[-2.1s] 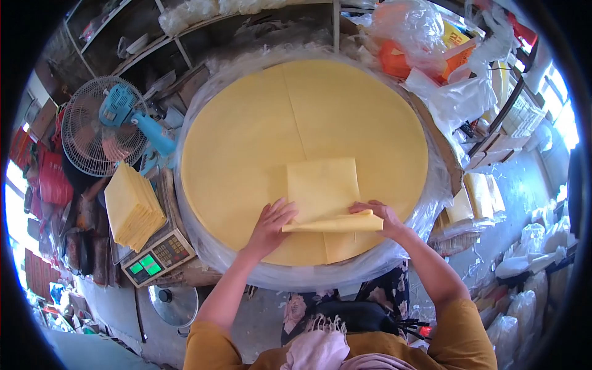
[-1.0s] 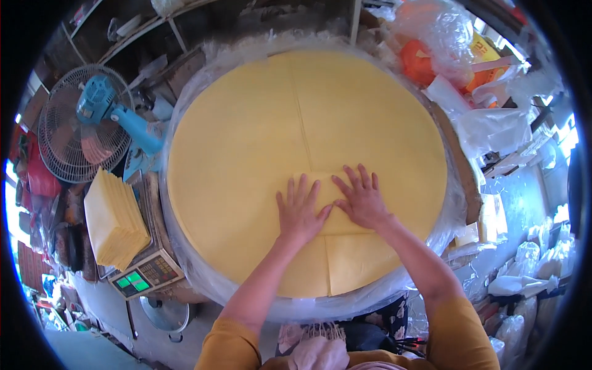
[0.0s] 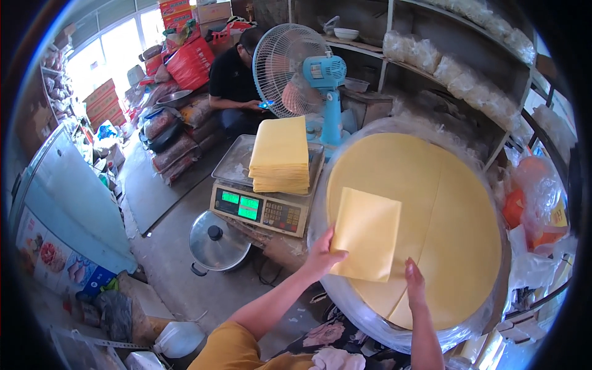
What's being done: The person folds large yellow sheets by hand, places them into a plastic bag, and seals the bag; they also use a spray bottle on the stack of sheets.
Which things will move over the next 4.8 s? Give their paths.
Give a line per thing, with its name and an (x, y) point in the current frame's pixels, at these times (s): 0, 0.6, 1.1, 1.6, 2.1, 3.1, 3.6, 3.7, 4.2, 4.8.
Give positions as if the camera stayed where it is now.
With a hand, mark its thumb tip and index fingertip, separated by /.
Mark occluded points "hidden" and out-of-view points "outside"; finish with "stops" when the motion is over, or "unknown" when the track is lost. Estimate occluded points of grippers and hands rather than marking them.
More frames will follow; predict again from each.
folded yellow sheet: (366, 234) (428, 251) (291, 126) (279, 137) (278, 138) hidden hidden hidden hidden hidden
stack of folded yellow sheets: (281, 156) (281, 156) (281, 156) (281, 156) (281, 156) (284, 156) (280, 156) (278, 156) (416, 230) (434, 276)
left hand: (347, 256)/(345, 222) (364, 254)/(387, 227) (271, 143)/(269, 133) (258, 151)/(259, 149) (247, 142)/(238, 142) (264, 151)/(265, 158) (256, 146)/(263, 150) (254, 147)/(261, 148) (386, 227)/(388, 227) (417, 280)/(408, 264)
right hand: (402, 271)/(411, 260) (386, 253)/(384, 249) (415, 271)/(418, 257) (415, 298)/(420, 284) (416, 298)/(421, 285) (410, 309)/(414, 299) (411, 317)/(415, 308) (410, 318)/(415, 308) (431, 303)/(432, 295) (432, 299)/(436, 291)

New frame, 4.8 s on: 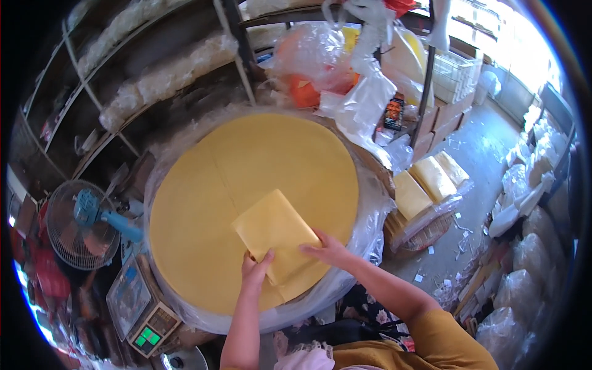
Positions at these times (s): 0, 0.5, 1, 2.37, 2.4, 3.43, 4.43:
left hand: (273, 251)/(260, 246) (291, 217)/(287, 196) (296, 227)/(292, 210) (279, 235)/(255, 225) (279, 236)/(255, 226) (244, 231)/(245, 230) (300, 265)/(274, 248)
right hand: (300, 249)/(304, 233) (291, 245)/(297, 212) (297, 254)/(303, 226) (284, 229)/(285, 208) (284, 229)/(285, 209) (279, 230)/(282, 208) (311, 140)/(313, 126)

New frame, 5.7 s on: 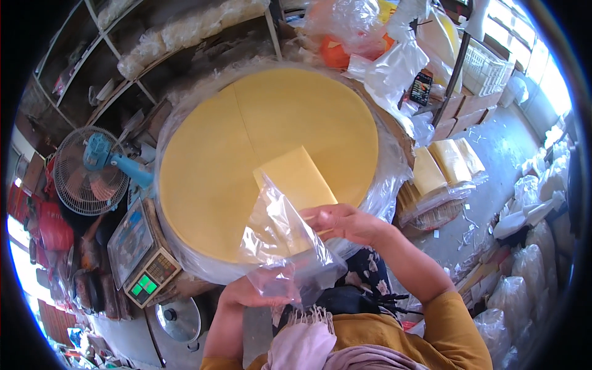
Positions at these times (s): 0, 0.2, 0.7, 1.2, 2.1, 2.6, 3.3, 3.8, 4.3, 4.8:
clear plastic zip bag: (285, 248) (282, 262) (255, 252) (261, 249) (267, 262) (264, 257) (267, 253) (271, 261) (275, 264) (251, 239)
left hand: (285, 302)/(301, 267) (277, 313)/(293, 280) (235, 297)/(241, 263) (281, 250)/(273, 251) (248, 246)/(256, 253) (246, 244)/(251, 253) (267, 244)/(270, 249) (265, 249)/(270, 255) (260, 249)/(260, 258) (252, 244)/(250, 243)
right hand: (320, 216)/(302, 215) (301, 226)/(285, 233) (300, 238)/(301, 242) (279, 260)/(286, 253) (249, 238)/(257, 258) (255, 238)/(262, 252) (270, 257)/(280, 254) (270, 248)/(278, 255) (270, 240)/(272, 253) (262, 241)/(269, 242)

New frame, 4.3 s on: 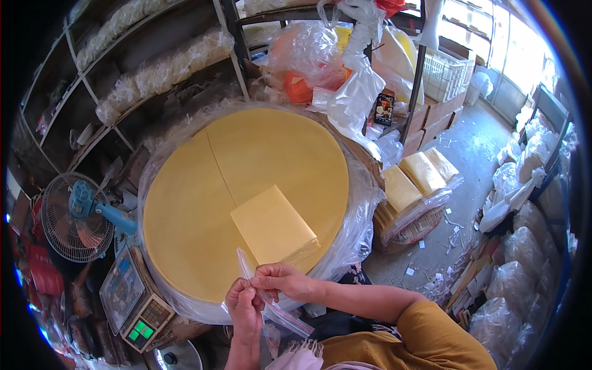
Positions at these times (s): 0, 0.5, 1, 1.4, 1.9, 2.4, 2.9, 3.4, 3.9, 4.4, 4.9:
clear plastic zip bag: (265, 298) (240, 277) (239, 261) (249, 258) (253, 245) (278, 235) (302, 258) (299, 263) (239, 252) (210, 260) (224, 228)
left hand: (249, 285)/(251, 294) (241, 281)/(239, 281) (231, 266)/(228, 262) (266, 272)/(264, 265) (275, 281)/(276, 277) (299, 289)/(300, 285) (368, 319)/(364, 313) (340, 324)/(332, 312) (200, 268)/(199, 274) (224, 263)/(212, 249) (261, 229)/(245, 220)
right hand: (257, 276)/(260, 288) (250, 278)/(257, 278) (282, 251)/(283, 248) (273, 268)/(270, 253) (255, 257)/(257, 233) (258, 257)/(270, 206) (249, 250)/(275, 213) (254, 275)/(276, 208) (264, 283)/(246, 231) (249, 256)/(232, 252) (272, 207)/(270, 191)

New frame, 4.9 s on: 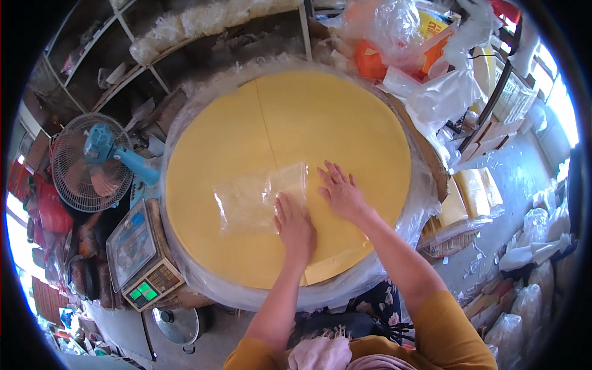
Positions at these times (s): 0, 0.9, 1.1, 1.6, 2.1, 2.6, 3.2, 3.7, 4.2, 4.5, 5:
stack of folded yellow sheets: (328, 222) (334, 213) (329, 216) (382, 256) (373, 285) (352, 273) (338, 276) (339, 275) (330, 269) (332, 277) (336, 276)
clear plastic zip bag: (261, 199) (257, 202) (258, 201) (282, 211) (284, 219) (285, 218) (263, 219) (267, 214) (275, 198) (276, 208) (283, 196)
left hand: (303, 210)/(287, 195) (299, 216)/(283, 200) (300, 215)/(285, 198) (306, 234)/(305, 231) (309, 235)/(308, 244) (318, 239)/(314, 225) (300, 221)/(300, 219) (320, 239)/(319, 237) (321, 244)/(324, 233) (318, 258)/(321, 246) (306, 258)/(297, 237)
right hand: (322, 188)/(323, 168) (321, 193)/(326, 197) (324, 194)/(326, 191) (403, 223)/(393, 213) (387, 245)/(378, 230) (360, 239)/(357, 234) (325, 248)/(324, 221) (327, 236)/(328, 223) (322, 229)/(337, 218) (318, 238)/(336, 233) (329, 236)/(344, 229)

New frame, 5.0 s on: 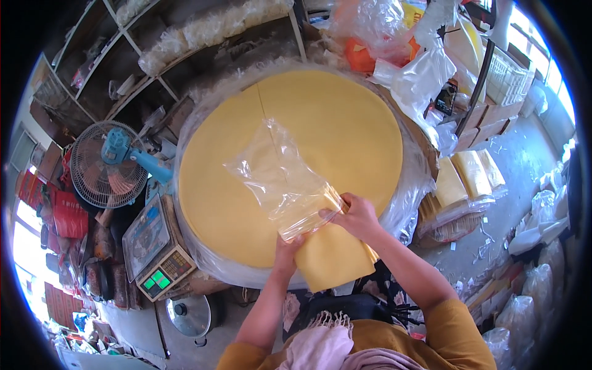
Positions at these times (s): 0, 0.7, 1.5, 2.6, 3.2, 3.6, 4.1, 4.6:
stack of folded yellow sheets: (327, 241) (319, 185) (314, 194) (321, 183) (322, 179) (325, 179) (329, 179) (316, 179)
clear plastic zip bag: (281, 179) (304, 137) (293, 145) (307, 140) (307, 137) (316, 134) (327, 150) (305, 151)
left hand: (304, 234)/(297, 218) (315, 204)/(299, 178) (317, 215)/(309, 199) (310, 196)/(295, 179) (293, 185)/(282, 171) (292, 185)/(287, 170) (292, 192)/(293, 181) (302, 198)/(292, 176)
right hand: (324, 213)/(339, 208) (339, 204)/(341, 177) (339, 208)/(343, 180) (338, 191)/(339, 164) (341, 180)/(344, 156) (348, 180)/(350, 154) (356, 189)/(359, 168) (349, 189)/(351, 160)

